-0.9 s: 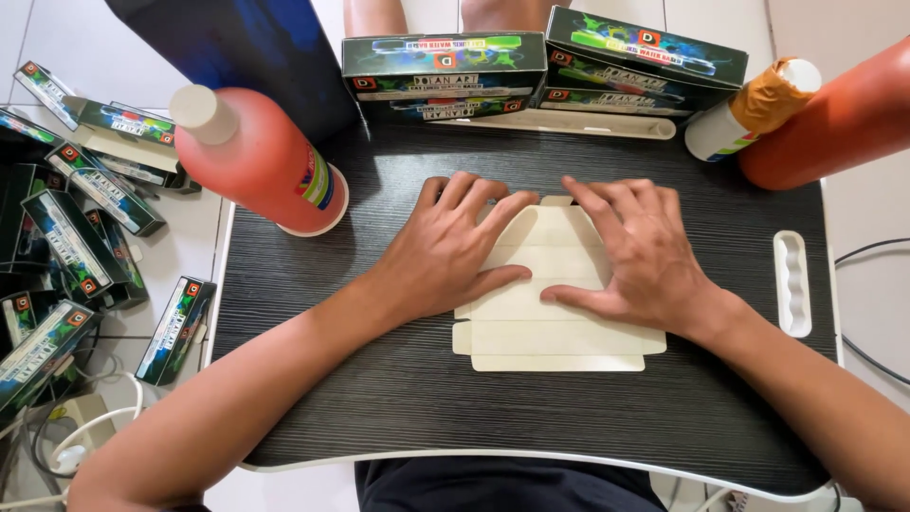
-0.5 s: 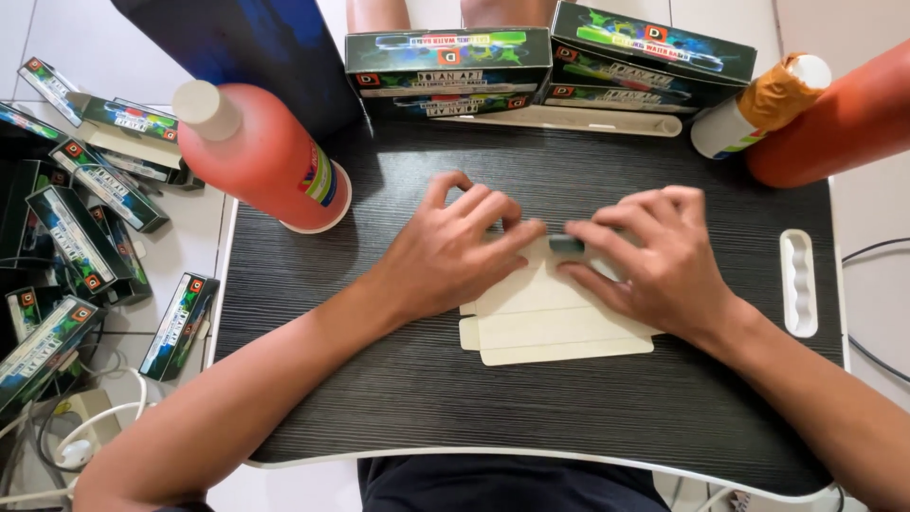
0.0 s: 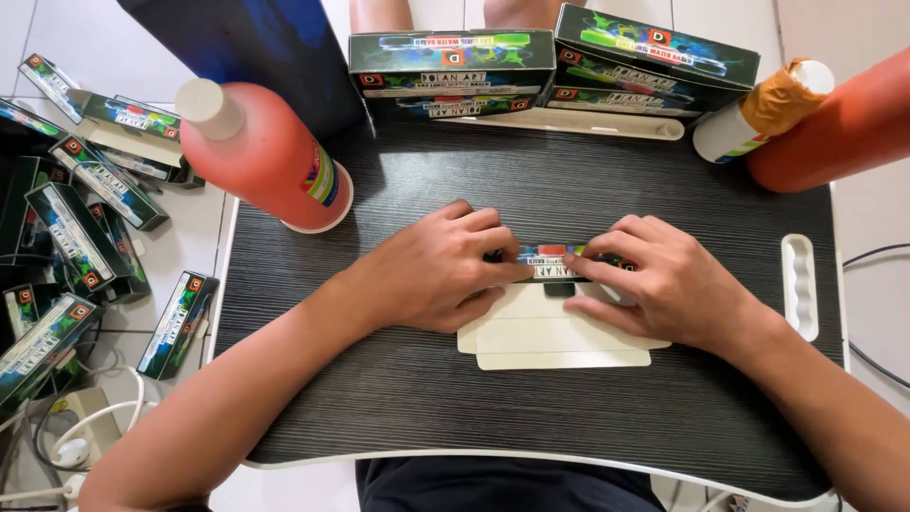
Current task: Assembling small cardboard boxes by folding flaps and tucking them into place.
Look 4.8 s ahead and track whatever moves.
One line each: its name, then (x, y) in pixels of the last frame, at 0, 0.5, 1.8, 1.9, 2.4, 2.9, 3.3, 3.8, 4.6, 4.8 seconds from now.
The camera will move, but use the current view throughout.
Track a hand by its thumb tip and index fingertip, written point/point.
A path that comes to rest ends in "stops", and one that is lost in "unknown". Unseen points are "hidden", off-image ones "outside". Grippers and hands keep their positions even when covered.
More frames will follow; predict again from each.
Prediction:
flat unfolded cardboard box with dark green print: (560, 302) (559, 296) (583, 300) stops
left hand: (496, 287)/(525, 270) (478, 285)/(484, 283) (508, 340)/(550, 279) (504, 346)/(549, 282) (505, 360)/(556, 260) (506, 359)/(549, 265) (505, 357)/(546, 265) (504, 359)/(545, 268) (506, 358)/(555, 259) (507, 357)/(553, 259)
right hand: (573, 297)/(572, 265) (599, 263)/(597, 243) (573, 281)/(566, 243) (573, 285)/(565, 245) (579, 282)/(571, 248) (560, 321)/(555, 255) (566, 315)/(544, 272) (554, 351)/(537, 319) (557, 328)/(542, 303) (550, 362)/(534, 328)

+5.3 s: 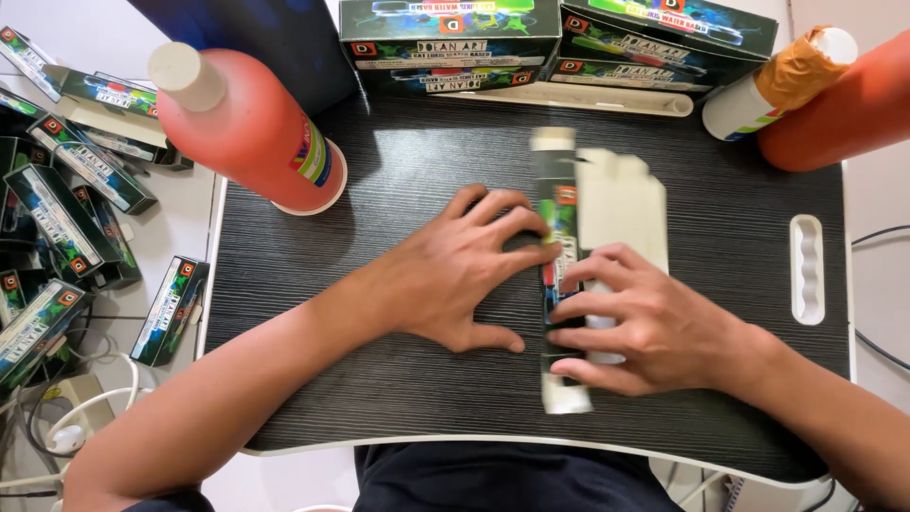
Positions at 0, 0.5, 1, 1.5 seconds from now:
flat unfolded cardboard box with dark green print: (594, 267) (521, 260) stops
left hand: (513, 345)/(553, 252) (520, 325)/(518, 306) (510, 324)/(539, 289) (503, 354)/(539, 294)
right hand: (559, 362)/(558, 343) (595, 283)/(599, 268) (583, 285)/(604, 259) (546, 304)/(595, 258)

